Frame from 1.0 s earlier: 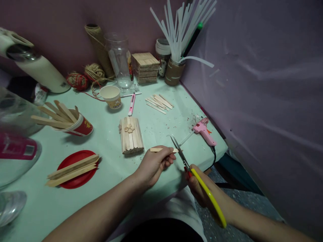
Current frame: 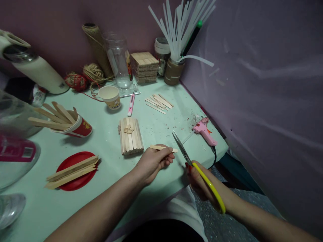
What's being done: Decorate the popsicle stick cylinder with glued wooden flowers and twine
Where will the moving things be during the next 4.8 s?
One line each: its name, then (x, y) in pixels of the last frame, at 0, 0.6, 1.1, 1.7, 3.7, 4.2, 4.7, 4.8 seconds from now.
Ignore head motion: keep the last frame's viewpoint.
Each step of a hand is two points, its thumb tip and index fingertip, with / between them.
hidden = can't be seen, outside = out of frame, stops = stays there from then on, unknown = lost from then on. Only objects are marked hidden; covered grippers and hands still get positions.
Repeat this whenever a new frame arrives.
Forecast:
scissors with yellow and red handles: (191, 164) (195, 145) (183, 146) (185, 163) (189, 162) (194, 132) (202, 115) (205, 110)
wooden popsicle stick: (164, 149) (166, 155) (172, 164) (164, 150) (166, 156) (170, 139) (161, 136) (159, 136)
left hand: (175, 147)/(175, 153) (176, 156)/(172, 160) (177, 165)/(175, 170) (168, 149)/(169, 152) (173, 154)/(172, 161) (174, 137)/(174, 140) (164, 133)/(167, 134) (164, 112)/(166, 111)
right hand: (188, 166)/(191, 178) (181, 154)/(189, 151) (176, 160)/(184, 150) (181, 180)/(189, 166) (182, 169)/(194, 171) (187, 134)/(190, 142) unknown

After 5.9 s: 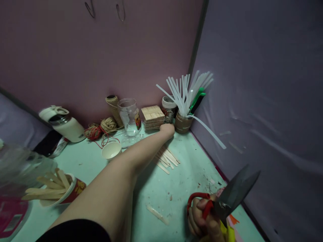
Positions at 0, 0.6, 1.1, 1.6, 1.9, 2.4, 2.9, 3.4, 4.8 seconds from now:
scissors with yellow and red handles: hidden (220, 212) outside outside outside outside outside outside outside
small wooden petal piece: hidden (173, 133) outside outside outside outside outside outside outside
left hand: (176, 130)/(173, 127) (178, 133)/(176, 132) outside outside outside outside outside outside outside

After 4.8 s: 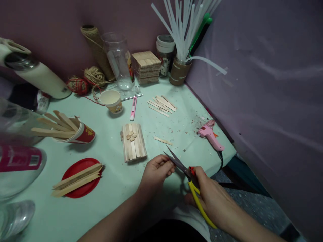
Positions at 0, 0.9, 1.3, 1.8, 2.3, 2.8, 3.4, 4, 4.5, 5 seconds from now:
scissors with yellow and red handles: (191, 177) (194, 178) (197, 179) (198, 182) (201, 156) (197, 153) (196, 153) (192, 171) (192, 174) (200, 160)
small wooden petal piece: (174, 165) (176, 167) (176, 168) (177, 170) (181, 173) (181, 168) (179, 165) (172, 162) (173, 163) (179, 165)
left hand: (175, 161)/(175, 163) (177, 165)/(179, 165) (177, 168)/(181, 167) (179, 170)/(182, 171) (185, 175)/(183, 175) (183, 171)/(180, 170) (180, 165)/(178, 165) (174, 161)/(173, 160) (175, 163)/(174, 162) (181, 164)/(179, 166)
right hand: (190, 195)/(190, 178) (198, 197)/(196, 182) (201, 198)/(199, 184) (200, 195)/(202, 189) (186, 169)/(198, 166) (183, 166)/(192, 162) (180, 164)/(192, 161) (187, 193)/(194, 170) (188, 186)/(195, 175) (189, 170)/(201, 168)

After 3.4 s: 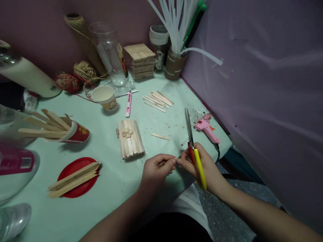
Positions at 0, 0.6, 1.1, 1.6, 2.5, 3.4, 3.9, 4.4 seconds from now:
scissors with yellow and red handles: (193, 147) (189, 164) (190, 168) (197, 153) (199, 155) (193, 165) (195, 167) (196, 168)
small wooden petal piece: (176, 159) (170, 156) (170, 158) (177, 159) (178, 161) (174, 163) (174, 165) (175, 166)
left hand: (178, 159)/(176, 160) (171, 156)/(170, 155) (172, 157)/(172, 157) (179, 158)/(177, 160) (181, 160)/(179, 167) (172, 164)/(176, 162) (174, 165)/(178, 163) (173, 168)/(178, 164)
right hand: (177, 158)/(189, 155) (185, 186)/(192, 164) (186, 179)/(193, 168) (187, 164)/(199, 161) (178, 160)/(188, 154) (192, 186)/(198, 167) (196, 180)/(200, 171) (195, 186)/(200, 171)

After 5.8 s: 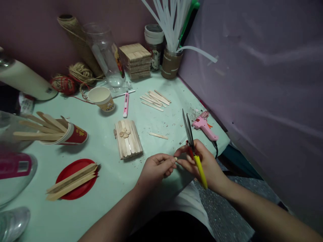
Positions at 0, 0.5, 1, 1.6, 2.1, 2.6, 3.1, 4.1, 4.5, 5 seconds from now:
scissors with yellow and red handles: (194, 150) (195, 154) (195, 152) (193, 158) (191, 159) (188, 160) (189, 162) (191, 164) (199, 151) (195, 151)
left hand: (178, 157)/(175, 165) (178, 158)/(176, 166) (177, 157)/(175, 162) (181, 164)/(177, 167) (179, 165)/(177, 166) (172, 158)/(171, 156) (172, 159)/(171, 157) (175, 159)/(174, 159) (178, 158)/(175, 160) (177, 157)/(177, 165)
right hand: (176, 161)/(184, 153) (176, 161)/(185, 154) (177, 164)/(187, 153) (182, 163)/(183, 155) (179, 165)/(185, 157) (186, 179)/(191, 161) (187, 184)/(192, 164) (189, 175)/(196, 167) (185, 163)/(195, 156) (177, 159)/(185, 151)

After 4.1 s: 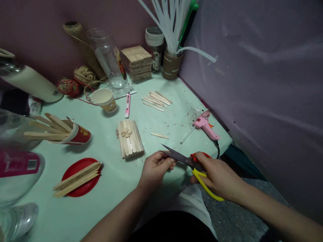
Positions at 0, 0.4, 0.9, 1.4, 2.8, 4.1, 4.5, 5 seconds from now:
scissors with yellow and red handles: (192, 164) (199, 150) (195, 150) (192, 154) (190, 164) hidden (194, 153) (195, 152)
left hand: (176, 158)/(175, 158) (179, 157)/(175, 159) (178, 156)/(178, 164) (176, 155)/(174, 157) (172, 158)/(174, 155) (179, 156)/(177, 160) (180, 159)/(180, 166) (180, 159)/(178, 165)
right hand: (190, 174)/(197, 167) (185, 162)/(195, 156) (178, 158)/(185, 151) (183, 169)/(190, 154) (188, 174)/(194, 165) unknown

